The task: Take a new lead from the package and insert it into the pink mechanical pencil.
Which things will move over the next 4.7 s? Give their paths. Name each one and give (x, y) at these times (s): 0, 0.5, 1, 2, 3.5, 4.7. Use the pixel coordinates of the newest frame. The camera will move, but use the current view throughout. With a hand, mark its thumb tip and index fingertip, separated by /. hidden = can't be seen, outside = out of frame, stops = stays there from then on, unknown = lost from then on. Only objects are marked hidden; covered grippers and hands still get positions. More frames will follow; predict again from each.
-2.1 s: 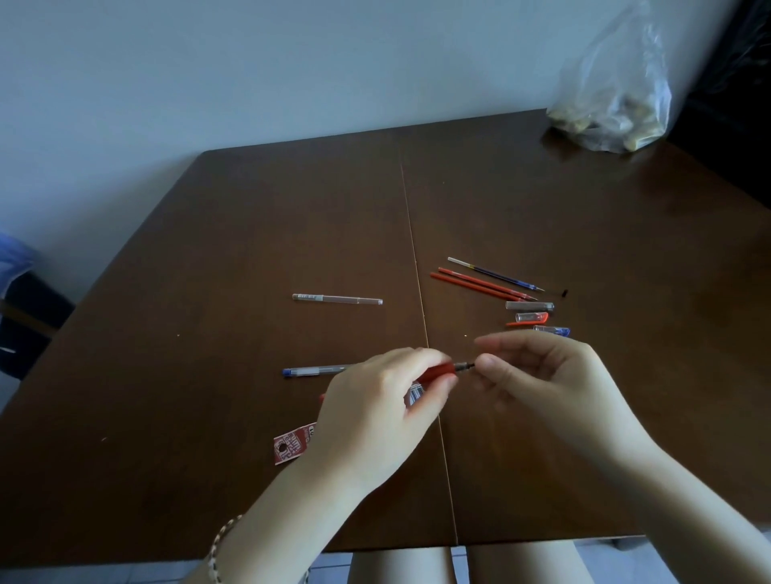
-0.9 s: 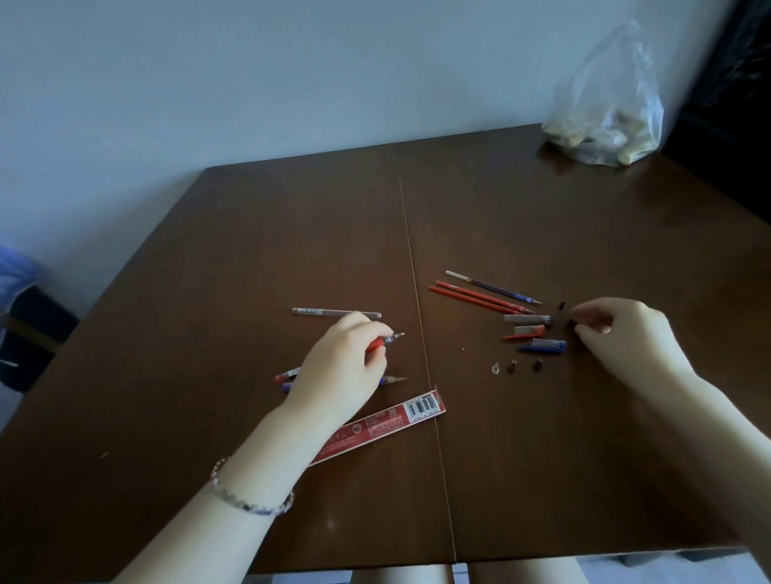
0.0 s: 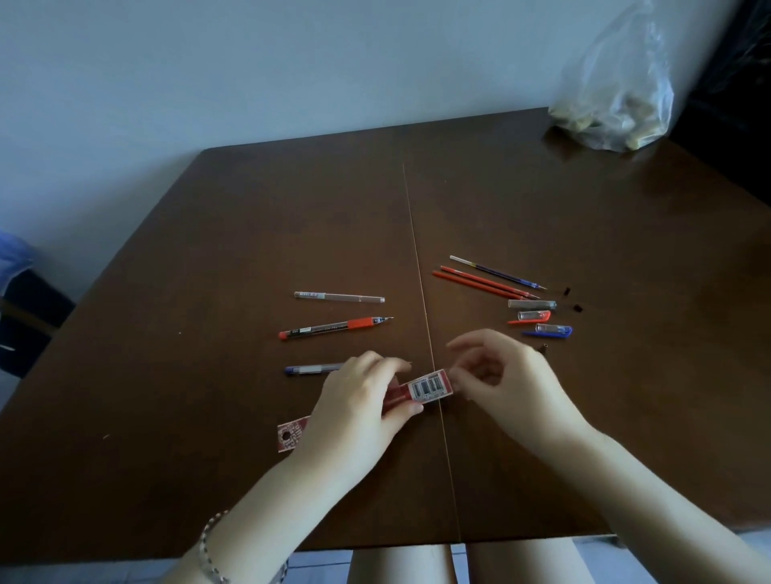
clear gray pen: (340, 297) (340, 297) (340, 297) (340, 297) (412, 323) (429, 341)
red refill package: (392, 396) (417, 387) (444, 391) (429, 392) (421, 395) (421, 395)
translucent white refill: hidden hidden hidden (527, 339) (502, 310) (468, 329)
left hand: (427, 396)/(419, 357) (446, 393)/(451, 371) (444, 402)/(454, 381) (437, 388)/(441, 384) (418, 333)/(424, 315) (441, 343)/(447, 333)
right hand: (452, 370)/(442, 347) (489, 366)/(481, 361) (477, 380)/(465, 373) (512, 347)/(498, 342) (512, 316)/(496, 307) (480, 344)/(481, 284)

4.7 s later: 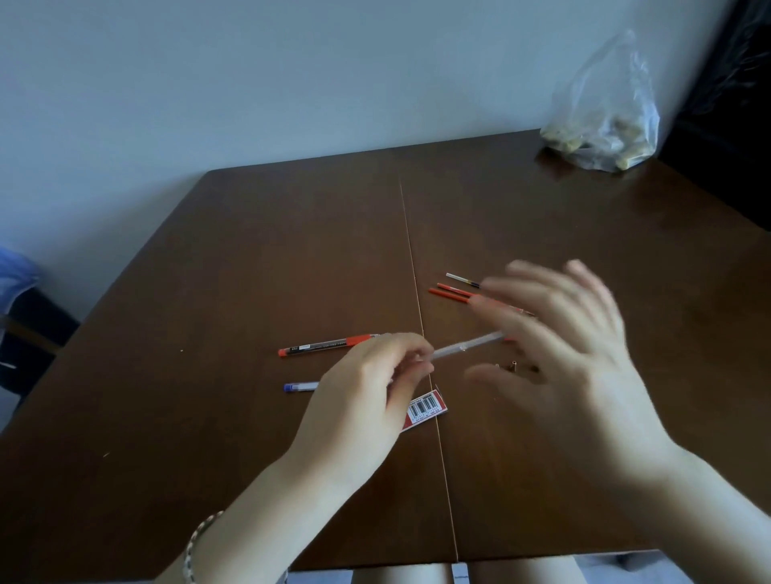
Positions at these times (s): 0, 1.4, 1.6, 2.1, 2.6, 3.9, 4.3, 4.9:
clear gray pen: (422, 359) (403, 382) (408, 383) (423, 383) (428, 387) (435, 387) (435, 387) (431, 355)
clear pen tip cone: (494, 368) (494, 368) (491, 363) (483, 347) (479, 360) (491, 362) (490, 357) (476, 329)
left hand: (435, 360)/(440, 350) (412, 375)/(419, 367) (420, 379)/(427, 373) (442, 378)/(450, 369) (452, 385)/(454, 370) (456, 385)/(461, 371) (457, 381)/(462, 373) (447, 354)/(449, 343)
right hand: (471, 361)/(472, 303) (493, 366)/(486, 350) (486, 360)/(479, 359) (493, 350)/(479, 337) (482, 361)/(471, 357) (495, 369)/(466, 361) (499, 368)/(463, 348) (497, 349)/(494, 337)

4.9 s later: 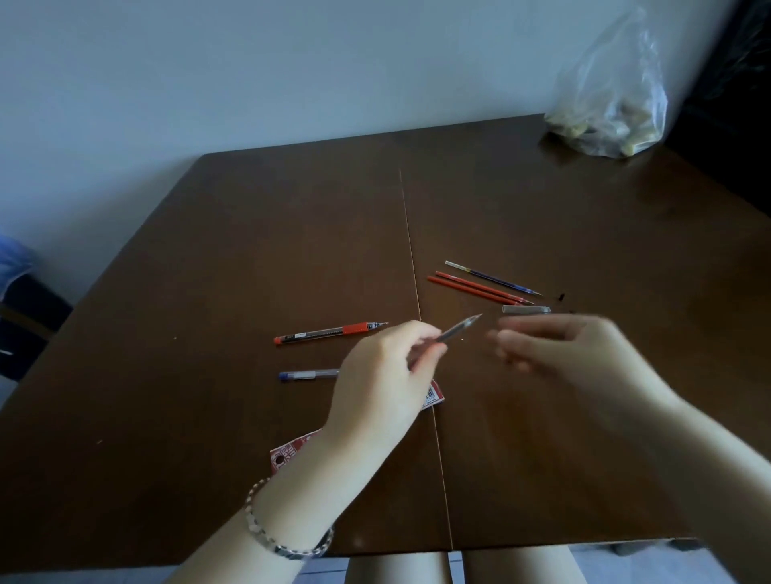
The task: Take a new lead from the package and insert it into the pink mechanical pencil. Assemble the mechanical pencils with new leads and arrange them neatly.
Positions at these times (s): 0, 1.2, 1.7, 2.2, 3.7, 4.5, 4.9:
orange-grip pen: (330, 332) (330, 332) (330, 332) (330, 332) (428, 349) (438, 342) (437, 344)
clear gray pen: (428, 344) (398, 365) (400, 352) (402, 340) (336, 306) stops
clear gray pen cap: (526, 309) (499, 315) (468, 327) (442, 337) (373, 300) stops
clear pen tip cone: (475, 318) (446, 336) hidden hidden hidden hidden hidden
metal pen tip cone: hidden (509, 357) hidden hidden (483, 305) (497, 309) (481, 317)
left hand: (444, 343)/(447, 332) (414, 359)/(416, 350) unknown
right hand: (496, 338)/(493, 326) (509, 317)/(501, 304) unknown

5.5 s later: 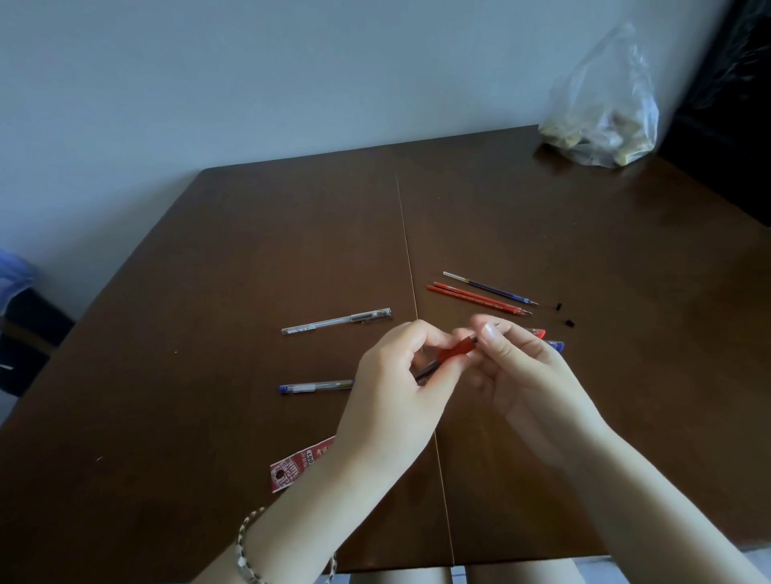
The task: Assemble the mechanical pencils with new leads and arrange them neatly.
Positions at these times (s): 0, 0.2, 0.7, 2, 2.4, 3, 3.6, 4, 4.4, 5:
orange-grip pen: (436, 362) (433, 364) (438, 361) (377, 343) (391, 345) (415, 355) (331, 341) (317, 343) stops
blue-grip pen: (320, 387) (320, 387) (320, 387) (320, 387) (320, 387) (320, 387) (320, 387) (370, 351) (445, 312) (445, 322)
orange pen cap: (534, 334) (534, 334) (534, 334) (518, 310) (481, 312) (468, 344) (366, 331) (357, 333) stops
metal pen tip cone: (481, 337) (490, 329) (486, 330) (425, 321) (452, 324) hidden hidden hidden hidden hidden
metal pen tip cone: hidden hidden hidden (532, 366) (532, 366) (532, 366) (532, 366) (517, 333) (496, 288) (479, 307)
left hand: (473, 355)/(464, 343) (469, 355)/(463, 345) (467, 355)/(462, 345) (405, 332)/(404, 321) (431, 338)/(433, 321) (443, 358)/(454, 345) (359, 350)/(358, 328) (376, 362)/(378, 347) (462, 324)/(464, 317) (467, 331)/(468, 325)
right hand: (477, 334)/(454, 333) (479, 339)/(462, 355) (480, 339)/(452, 344) (502, 317)/(504, 314) (473, 315)/(467, 308) (469, 353)/(454, 343) (553, 353)/(544, 345) (532, 363)/(521, 360) (513, 276)/(508, 257) (491, 298)/(467, 301)

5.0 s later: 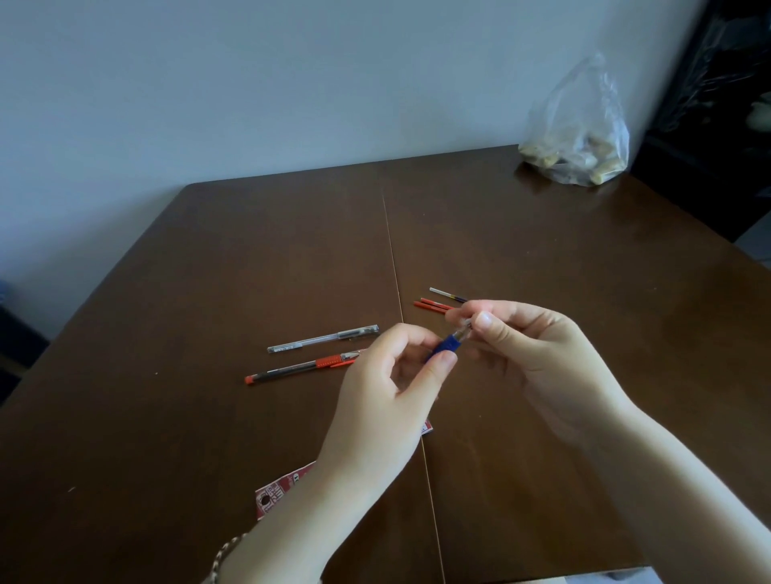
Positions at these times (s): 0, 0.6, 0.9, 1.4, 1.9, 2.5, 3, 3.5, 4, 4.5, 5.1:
blue-grip pen: (434, 354) (422, 361) (423, 360) (424, 360) (437, 351) (434, 352) (388, 369) (393, 385) (399, 399) (313, 381) (337, 360)
blue pen cap: (532, 365) (532, 365) (532, 365) (532, 365) (532, 365) (532, 365) (535, 374) (465, 360) (438, 393) (341, 372) (354, 357)
metal pen tip cone: (466, 328) (458, 333) (460, 340) (459, 342) (467, 325) (465, 338) (426, 352) (441, 365) hidden hidden hidden
left hand: (454, 351)/(456, 345) (457, 354)/(452, 345) (459, 357)/(454, 349) (455, 358)/(450, 353) (453, 350)/(452, 354) (437, 374)/(437, 352) (406, 362)/(407, 358) (420, 381)/(425, 364) (418, 398)/(429, 387) (320, 387)/(315, 366) (328, 377)/(333, 341)
right hand: (478, 319)/(454, 322) (464, 328)/(448, 342) (465, 325)/(441, 337) (461, 337)/(440, 349) (470, 324)/(435, 320) (451, 333)/(433, 337) (532, 376)/(520, 364) (479, 353)/(454, 342) (449, 379)/(428, 381) (456, 389)/(441, 372) (455, 382)/(441, 371)

